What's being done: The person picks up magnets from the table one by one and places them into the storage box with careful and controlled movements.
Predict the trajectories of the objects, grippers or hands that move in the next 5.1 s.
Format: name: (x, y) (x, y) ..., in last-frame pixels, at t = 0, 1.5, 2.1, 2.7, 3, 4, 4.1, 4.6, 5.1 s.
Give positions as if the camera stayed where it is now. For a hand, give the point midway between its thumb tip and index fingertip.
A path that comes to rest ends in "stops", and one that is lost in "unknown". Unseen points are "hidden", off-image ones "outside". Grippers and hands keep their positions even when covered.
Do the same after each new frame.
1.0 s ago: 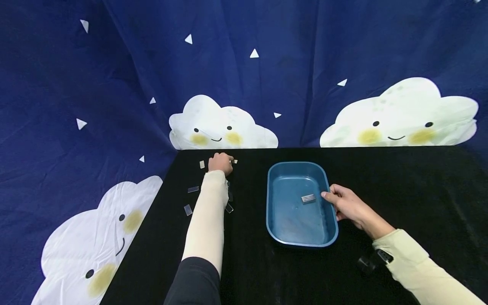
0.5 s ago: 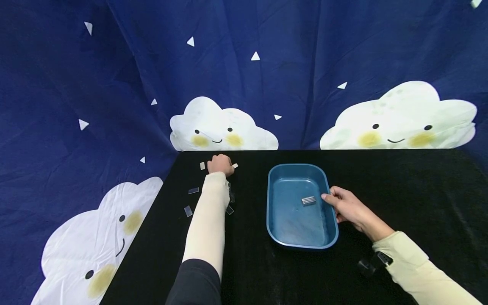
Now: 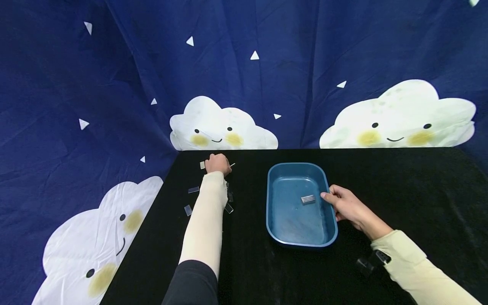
small rectangular silver magnet: (233, 164) (237, 148) (262, 154) (289, 173) (291, 185) (290, 197) (303, 201) stops
left hand: (230, 170) (236, 150) (259, 155) (285, 173) (288, 185) (286, 192) stops

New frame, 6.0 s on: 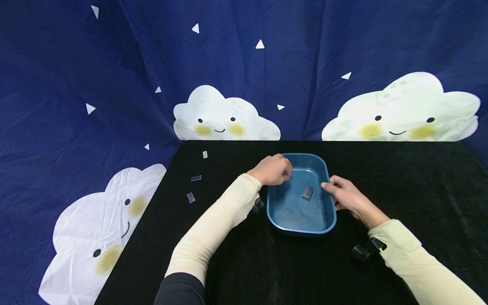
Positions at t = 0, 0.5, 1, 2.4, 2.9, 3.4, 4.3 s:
small rectangular silver magnet: (230, 197) (230, 197) (230, 197) (230, 197) (230, 195) (232, 194) (239, 181)
left hand: (291, 178) (275, 167) (251, 164) (230, 194) (231, 191) (229, 195) (238, 182)

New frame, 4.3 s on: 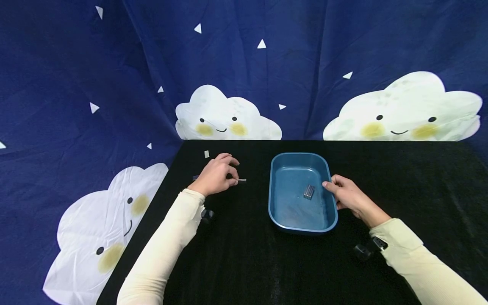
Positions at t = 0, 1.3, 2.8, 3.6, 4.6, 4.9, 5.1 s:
small rectangular silver magnet: (241, 180) (292, 206) (293, 213) hidden (285, 215) stops
left hand: (240, 181) (289, 204) (295, 207) (294, 206) (290, 192) (282, 180) (273, 175)

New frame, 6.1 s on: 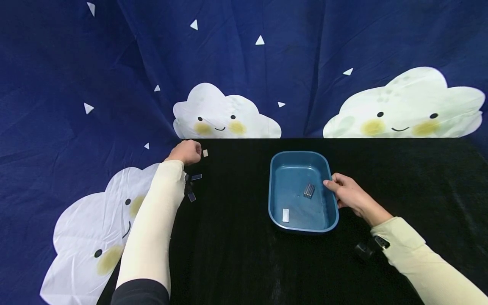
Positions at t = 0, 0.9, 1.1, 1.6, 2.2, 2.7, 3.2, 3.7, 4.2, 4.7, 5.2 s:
small rectangular silver magnet: (205, 153) (205, 153) (205, 153) (205, 153) (205, 152) (206, 151) (207, 151) (209, 153) (209, 141) (229, 128) (254, 125)
left hand: (199, 158) (195, 165) (199, 160) (206, 155) (205, 154) (204, 153) (205, 155) (207, 157) (209, 146) (226, 133) (250, 130)

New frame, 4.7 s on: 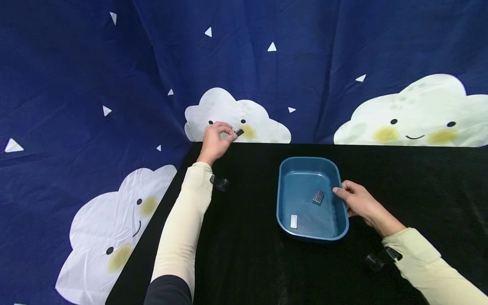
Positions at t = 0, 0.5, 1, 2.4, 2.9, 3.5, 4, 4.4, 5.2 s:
small rectangular silver magnet: (239, 132) (264, 130) (285, 131) (304, 172) (307, 175) (302, 177) (297, 178) (297, 178) (302, 184)
left hand: (236, 137) (261, 134) (280, 135) (301, 171) (301, 174) (307, 169) (299, 165) (297, 169) (297, 185)

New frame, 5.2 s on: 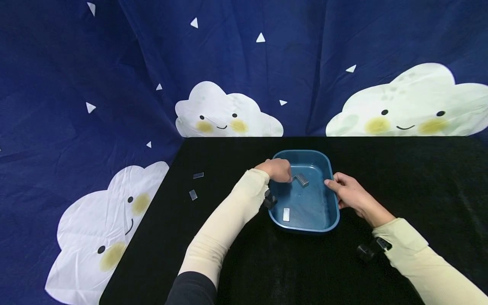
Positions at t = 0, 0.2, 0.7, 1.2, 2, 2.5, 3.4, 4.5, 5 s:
left hand: (289, 179) (289, 176) (286, 158) (272, 157) (218, 145) (199, 153) (194, 171) (198, 178) (198, 178)

